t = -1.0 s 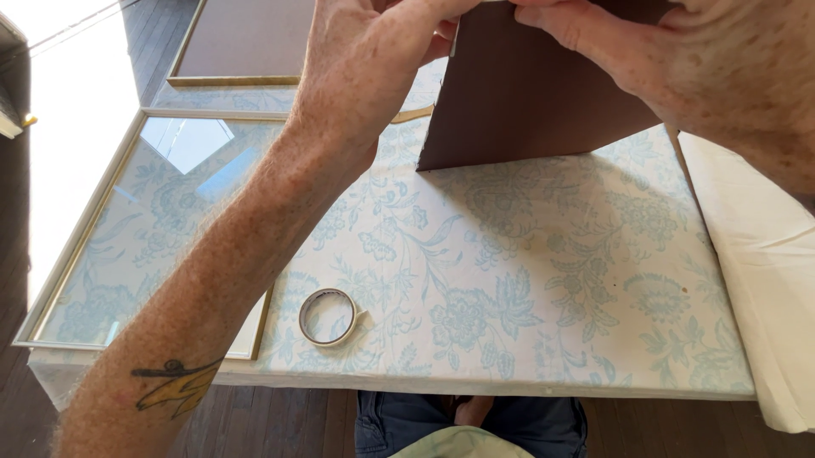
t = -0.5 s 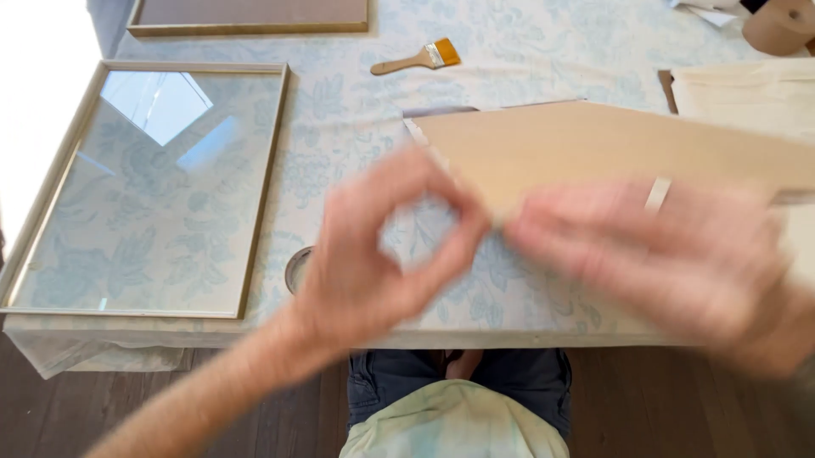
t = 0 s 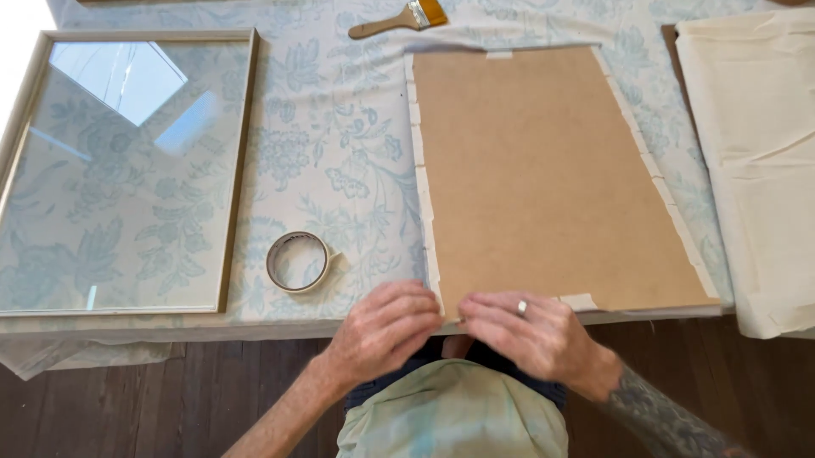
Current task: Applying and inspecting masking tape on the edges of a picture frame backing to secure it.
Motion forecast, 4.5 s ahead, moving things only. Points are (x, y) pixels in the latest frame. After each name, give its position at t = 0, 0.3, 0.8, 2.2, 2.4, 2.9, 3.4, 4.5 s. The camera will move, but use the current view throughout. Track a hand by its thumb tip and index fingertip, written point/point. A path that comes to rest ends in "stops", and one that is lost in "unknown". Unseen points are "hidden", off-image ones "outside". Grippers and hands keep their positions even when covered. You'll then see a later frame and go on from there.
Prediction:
brown frame backing board with taped edges: (541, 172) (528, 172) (527, 181) (532, 209) (535, 214) (536, 229) (544, 230) (542, 213)
left hand: (440, 329)/(440, 319) (438, 288)/(437, 284) (436, 287)/(433, 283) (439, 279)/(434, 271) (437, 284)/(434, 265) (429, 293)/(421, 255) (425, 292)/(414, 282) (434, 286)/(412, 278)
right hand: (476, 333)/(468, 321) (456, 288)/(453, 277) (446, 286)/(447, 281) (441, 290)/(452, 270) (435, 290)/(454, 279) (440, 285)/(450, 281) (442, 290)/(450, 267) (444, 294)/(453, 270)

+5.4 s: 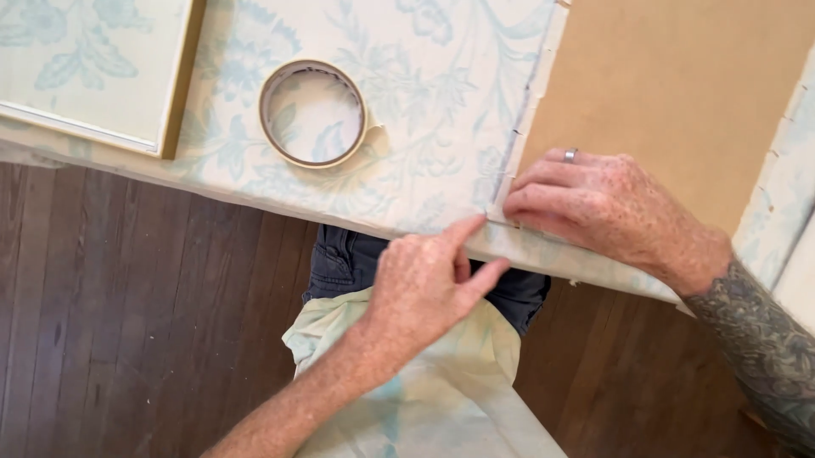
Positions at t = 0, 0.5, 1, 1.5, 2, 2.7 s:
brown frame backing board with taped edges: (669, 83) (644, 99) (635, 95) (654, 113) (622, 109) (638, 104)
left hand: (502, 266)/(483, 219) (491, 264)/(488, 219) (490, 267)/(485, 223) (494, 260)/(492, 224) (451, 276)/(487, 222) (443, 286)/(487, 223)
right hand: (515, 223)/(508, 205) (507, 199)/(487, 204) (506, 199)/(487, 198) (520, 223)/(494, 206) (502, 198)/(489, 208) (495, 218)/(490, 204)

